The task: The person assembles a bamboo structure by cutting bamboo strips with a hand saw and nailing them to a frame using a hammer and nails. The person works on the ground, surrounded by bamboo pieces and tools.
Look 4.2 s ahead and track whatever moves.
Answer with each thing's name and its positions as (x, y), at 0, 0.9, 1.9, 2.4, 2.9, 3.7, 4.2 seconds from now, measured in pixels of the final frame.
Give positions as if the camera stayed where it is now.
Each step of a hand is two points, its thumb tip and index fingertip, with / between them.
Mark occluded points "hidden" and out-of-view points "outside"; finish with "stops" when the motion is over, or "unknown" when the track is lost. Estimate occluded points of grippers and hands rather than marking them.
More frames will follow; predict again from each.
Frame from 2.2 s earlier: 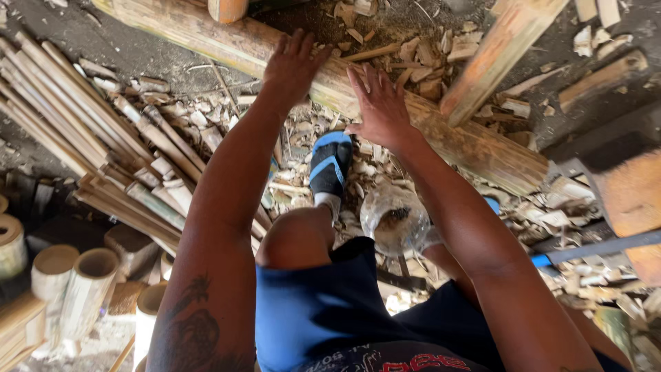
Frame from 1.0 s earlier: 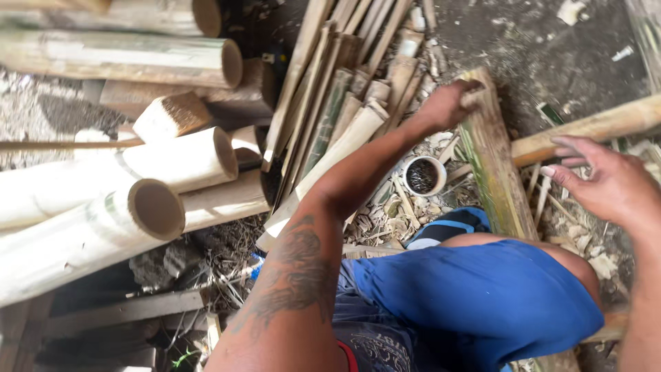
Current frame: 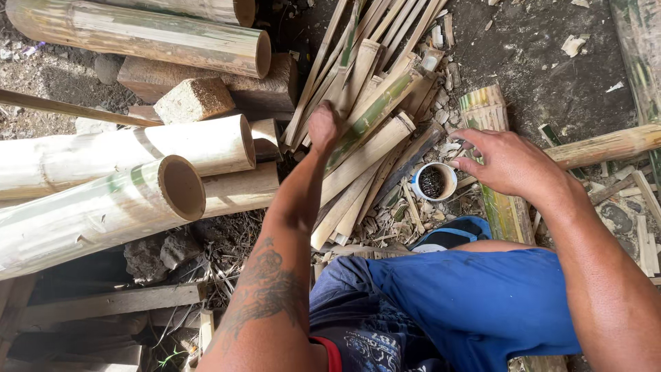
thin green and pale bamboo strip: (346, 57) outside outside outside stops
left hand: (336, 112)/(332, 113) (652, 195)/outside (609, 312)/(634, 320) (629, 325)/(638, 322) outside outside outside
right hand: (455, 162)/(452, 131) outside outside outside outside outside outside

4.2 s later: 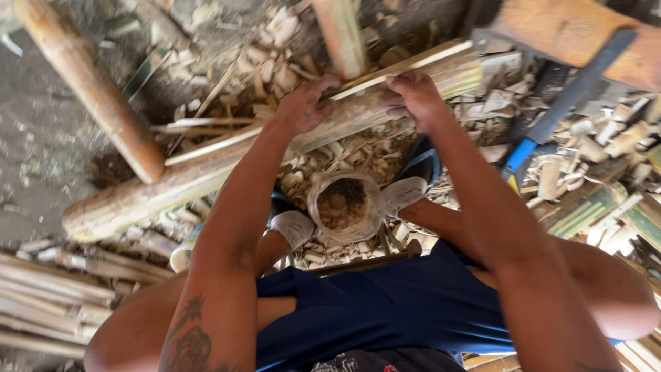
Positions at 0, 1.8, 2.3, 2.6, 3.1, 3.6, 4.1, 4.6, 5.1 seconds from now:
thin green and pale bamboo strip: (322, 101) (419, 43) (389, 45) (398, 37) (393, 43) outside (43, 82) (41, 44) (19, 23)
hand saw with yellow handle: (522, 165) outside (465, 106) (455, 92) (457, 87) (348, 20) outside outside (85, 8)
left hand: (336, 103)/(343, 77) (409, 55)/(424, 31) (405, 49)/(421, 25) (395, 51)/(423, 21) (390, 51)/(429, 29) outside (32, 5)/outside outside/(5, 1) outside/(8, 5)
right hand: (388, 77)/(397, 70) outside (470, 180)/(477, 179) (458, 156)/(463, 152) (458, 152)/(463, 149) (370, 99)/(372, 90) (90, 34)/(92, 24) (118, 32)/(119, 23) (121, 43)/(118, 33)

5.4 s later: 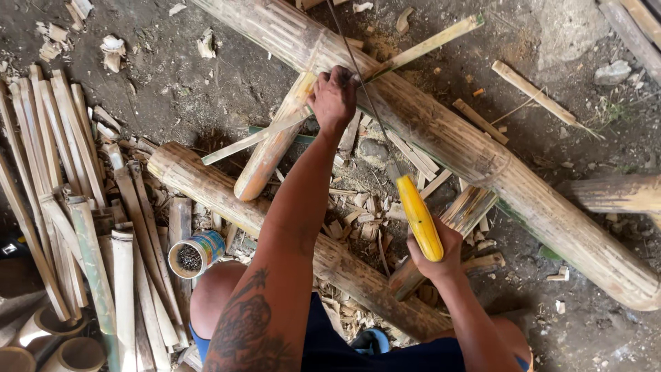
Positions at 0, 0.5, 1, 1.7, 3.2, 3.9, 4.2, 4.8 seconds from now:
thin green and pale bamboo strip: (343, 89) (345, 88) (344, 92) (342, 96) (313, 126) (308, 127) (310, 104) (322, 128)
hand saw with yellow handle: (390, 155) (396, 158) (397, 153) (369, 102) (388, 144) (423, 121) (431, 139) (420, 159)
left hand: (355, 75)/(348, 76) (357, 82)/(347, 81) (360, 85)/(348, 87) (358, 87)/(347, 88) (359, 87)/(347, 86) (352, 96)/(353, 84) (359, 57)/(354, 41) (383, 85)/(367, 103)
right hand: (405, 209)/(407, 198) (412, 225)/(414, 213) (405, 211)/(409, 201) (387, 174)/(390, 169) (404, 198)/(404, 193) (449, 178)/(447, 178) (442, 193)/(440, 191) (433, 221)/(434, 215)

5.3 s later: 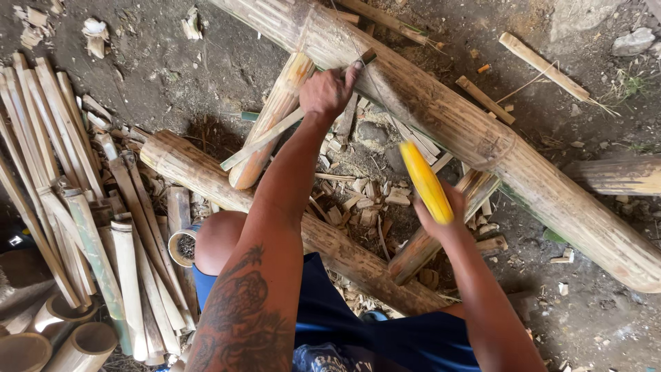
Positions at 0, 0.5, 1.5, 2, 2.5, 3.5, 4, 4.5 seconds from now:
thin green and pale bamboo strip: (297, 114) (300, 115) (305, 125) (306, 130) (305, 127) (298, 124) (343, 101) (373, 76)
hand saw with yellow handle: (399, 134) (383, 100) (412, 168) (406, 169) (398, 166) (389, 125) (407, 124) (398, 127)
left hand: (359, 68)/(344, 87) (356, 69)/(339, 84) (267, 138)/(275, 136) (351, 93)/(347, 90) (369, 91)/(350, 98) (361, 94)/(346, 96) (335, 99)/(329, 107) (377, 71)/(356, 88)
right hand: (414, 188)/(416, 187) (407, 169)/(410, 169) (417, 231)/(420, 222) (415, 234)/(418, 224) (413, 239)/(412, 237) (401, 183)/(401, 180) (415, 189)/(417, 181) (407, 198)/(406, 194)

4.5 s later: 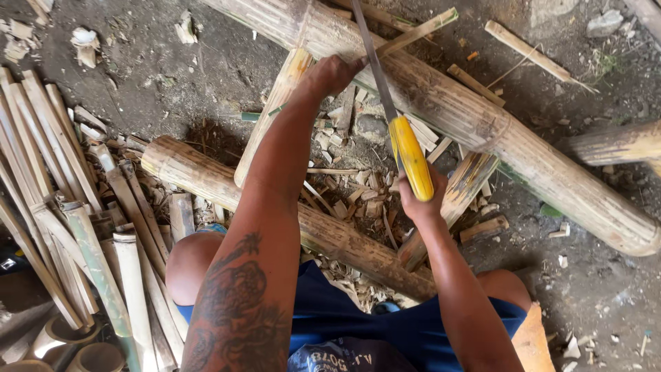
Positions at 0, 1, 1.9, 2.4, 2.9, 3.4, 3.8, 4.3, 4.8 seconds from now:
thin green and pale bamboo strip: (362, 62) (354, 56) (345, 323) (333, 330) (342, 333) (342, 333) (342, 333) (342, 333) (315, 316)
hand saw with yellow handle: (390, 110) (390, 82) hidden hidden hidden hidden hidden hidden hidden
claw hammer: hidden hidden hidden hidden outside outside (407, 347) (349, 290) (350, 285)
left hand: (365, 58)/(346, 77) (348, 57)/(340, 68) (332, 296)/(347, 287) (325, 304)/(342, 288) outside/(398, 362) (336, 363)/(337, 357) (336, 353)/(337, 349) (307, 322)/(313, 316) (255, 273)/(255, 263)
right hand: (406, 177)/(405, 174) (412, 142)/(414, 135) (496, 303)/(511, 300) outside outside outside (403, 363)/(410, 346) (348, 300)/(351, 289) (345, 296)/(348, 285)

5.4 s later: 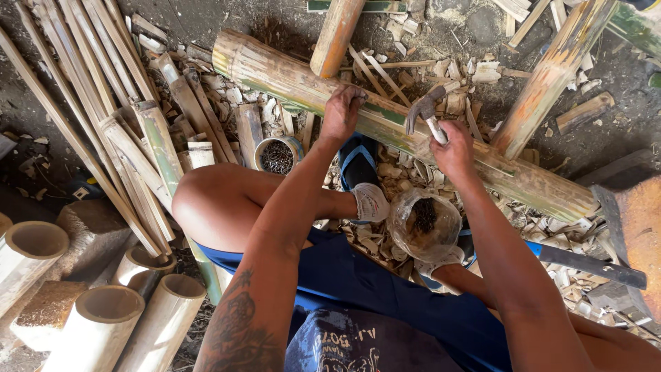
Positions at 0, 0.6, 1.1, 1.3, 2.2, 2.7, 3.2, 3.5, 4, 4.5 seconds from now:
claw hammer: (437, 130) (419, 139) (417, 136) (412, 132) (412, 136) (420, 121) (472, 135) stops
left hand: (359, 99)/(362, 96) (362, 103)/(365, 99) (364, 104)/(366, 99) (362, 103)/(364, 98) (361, 103)/(363, 98) (359, 103)/(362, 99) (420, 191)/(433, 191) (438, 228)/(437, 223) (431, 226)/(434, 226) (452, 116)/(457, 103)
right hand: (432, 139)/(437, 124) (413, 148)/(425, 118) (410, 152)/(428, 115) (406, 147)/(422, 114) (397, 146)/(402, 118) (418, 141)/(435, 121) (459, 145)/(467, 149) stops

